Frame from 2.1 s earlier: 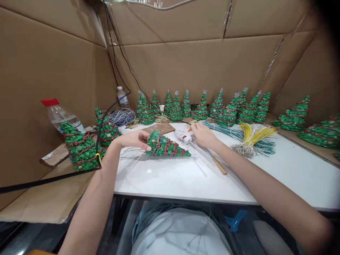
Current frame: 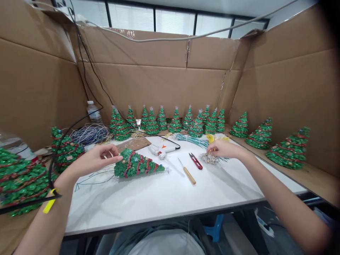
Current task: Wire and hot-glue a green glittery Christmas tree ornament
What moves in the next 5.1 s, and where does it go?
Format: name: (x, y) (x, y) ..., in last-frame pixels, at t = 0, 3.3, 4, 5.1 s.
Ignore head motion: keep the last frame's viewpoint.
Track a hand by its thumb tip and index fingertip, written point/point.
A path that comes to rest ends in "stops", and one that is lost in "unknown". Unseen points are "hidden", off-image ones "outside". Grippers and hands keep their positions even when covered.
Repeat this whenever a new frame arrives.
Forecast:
single yellow wire: hidden (187, 119) (154, 134) (145, 138)
right hand: (214, 153)/(208, 154) (200, 106)/(211, 94) (161, 125)/(162, 118) (151, 139)/(150, 140)

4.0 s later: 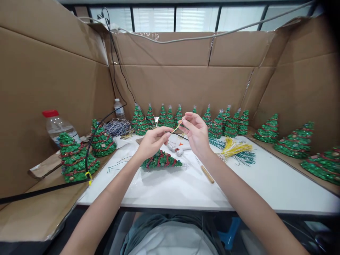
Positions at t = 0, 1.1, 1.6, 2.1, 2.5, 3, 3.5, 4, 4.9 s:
single yellow wire: (177, 128) (167, 132) (168, 137) stops
left hand: (171, 133)/(174, 131) (163, 134)/(163, 131) (168, 139)/(167, 139) stops
right hand: (184, 120)/(185, 114) (173, 133)/(172, 134) (169, 139)/(166, 139) (169, 139)/(166, 141) stops

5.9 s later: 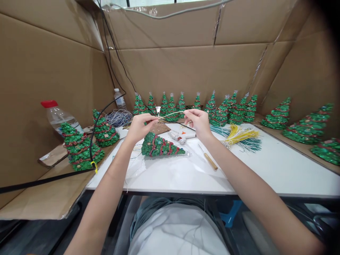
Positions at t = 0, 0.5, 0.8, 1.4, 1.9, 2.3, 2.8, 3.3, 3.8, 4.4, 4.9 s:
single yellow wire: (172, 113) (183, 117) (180, 123) (187, 126) (189, 124) (193, 123) (191, 125) (196, 124) (197, 128) (198, 122) (198, 122)
left hand: (158, 121)/(161, 121) (166, 124)/(165, 126) (169, 127)/(168, 130) (167, 130)/(164, 133) (166, 131)/(164, 132) (166, 131)/(163, 131) (166, 131)/(164, 132) (165, 130)/(163, 134) (164, 131)/(161, 135) (162, 130)/(158, 135) (154, 139)/(142, 146)
right hand: (183, 111)/(184, 114) (171, 120)/(169, 117) (167, 125)/(167, 127) (166, 126)/(166, 129) (169, 123)/(169, 128) (169, 124)/(170, 130) (167, 125)/(169, 130) (167, 126)/(170, 133) (168, 127)/(169, 131) stops

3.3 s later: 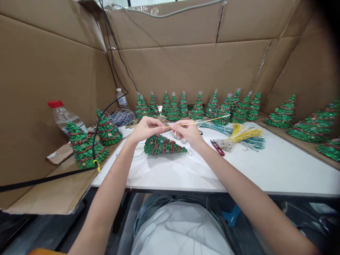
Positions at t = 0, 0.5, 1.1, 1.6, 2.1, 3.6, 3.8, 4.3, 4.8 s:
single yellow wire: (198, 123) (199, 127) (199, 120) (199, 120) (199, 121) (183, 144) (182, 146) (179, 155) (183, 148)
left hand: (167, 129)/(165, 133) (166, 130)/(164, 134) (164, 129)/(160, 134) (157, 138)/(144, 144) (153, 143)/(144, 142) (160, 135)/(155, 137) (159, 135)/(154, 137) (158, 128)/(148, 139) (151, 138)/(149, 144)
right hand: (169, 125)/(172, 131) (170, 125)/(171, 130) (171, 124)/(172, 129) (172, 124)/(172, 129) (171, 125)/(172, 130) (162, 137)/(161, 141) (162, 138)/(162, 141) (160, 143)/(160, 146) (162, 142)/(161, 145)

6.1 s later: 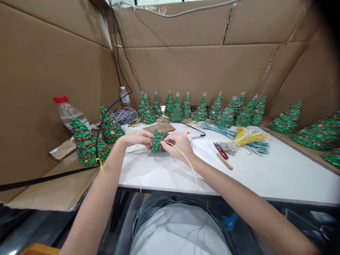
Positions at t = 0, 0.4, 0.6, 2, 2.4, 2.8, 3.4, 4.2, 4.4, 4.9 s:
green glittery Christmas tree ornament: (160, 141) (159, 142) (159, 142) (161, 143) (166, 142) (167, 142) stops
single yellow wire: (182, 153) (181, 153) (181, 156) (183, 157) (197, 162) (205, 160) (200, 167) (204, 130) stops
left hand: (155, 145)/(157, 147) (155, 145)/(157, 146) (155, 145)/(157, 146) (157, 143)/(156, 146) (156, 141)/(151, 146) (156, 138)/(151, 142) (158, 131)/(157, 126) (159, 133)/(159, 129) (160, 134)/(160, 130) (162, 137)/(163, 128)
right hand: (162, 142)/(162, 146) (163, 142)/(162, 146) (163, 143)/(162, 146) (166, 143)/(165, 147) (187, 146)/(188, 148) (189, 144)/(189, 147) (190, 148)/(190, 150) (211, 129)/(213, 129) (214, 131)/(214, 130) (230, 160)/(225, 161)

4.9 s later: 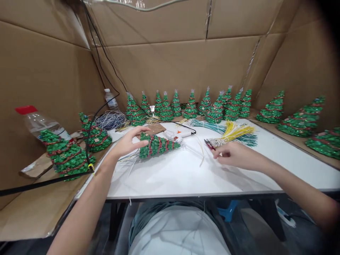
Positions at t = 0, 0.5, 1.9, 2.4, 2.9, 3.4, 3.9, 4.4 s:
green glittery Christmas tree ornament: (157, 146) (156, 145) (151, 145) (151, 145) (151, 146) (153, 145) (147, 147) (145, 146)
wooden-handled awl: (215, 155) (174, 127) (148, 131) (151, 133) (160, 128) (154, 112) (153, 115) hidden
left hand: (149, 141)/(150, 131) (149, 153)/(148, 132) (147, 152)/(147, 133) (147, 152)/(147, 132) (148, 155)/(147, 135) (148, 154)/(146, 134) (146, 158)/(145, 136) (146, 156)/(145, 137)
right hand: (220, 158)/(216, 159) (167, 118)/(169, 127) (141, 124)/(155, 134) (144, 131)/(159, 138) (148, 122)/(164, 133) (141, 93)/(152, 114) (139, 89)/(155, 108) (137, 101)/(152, 117)

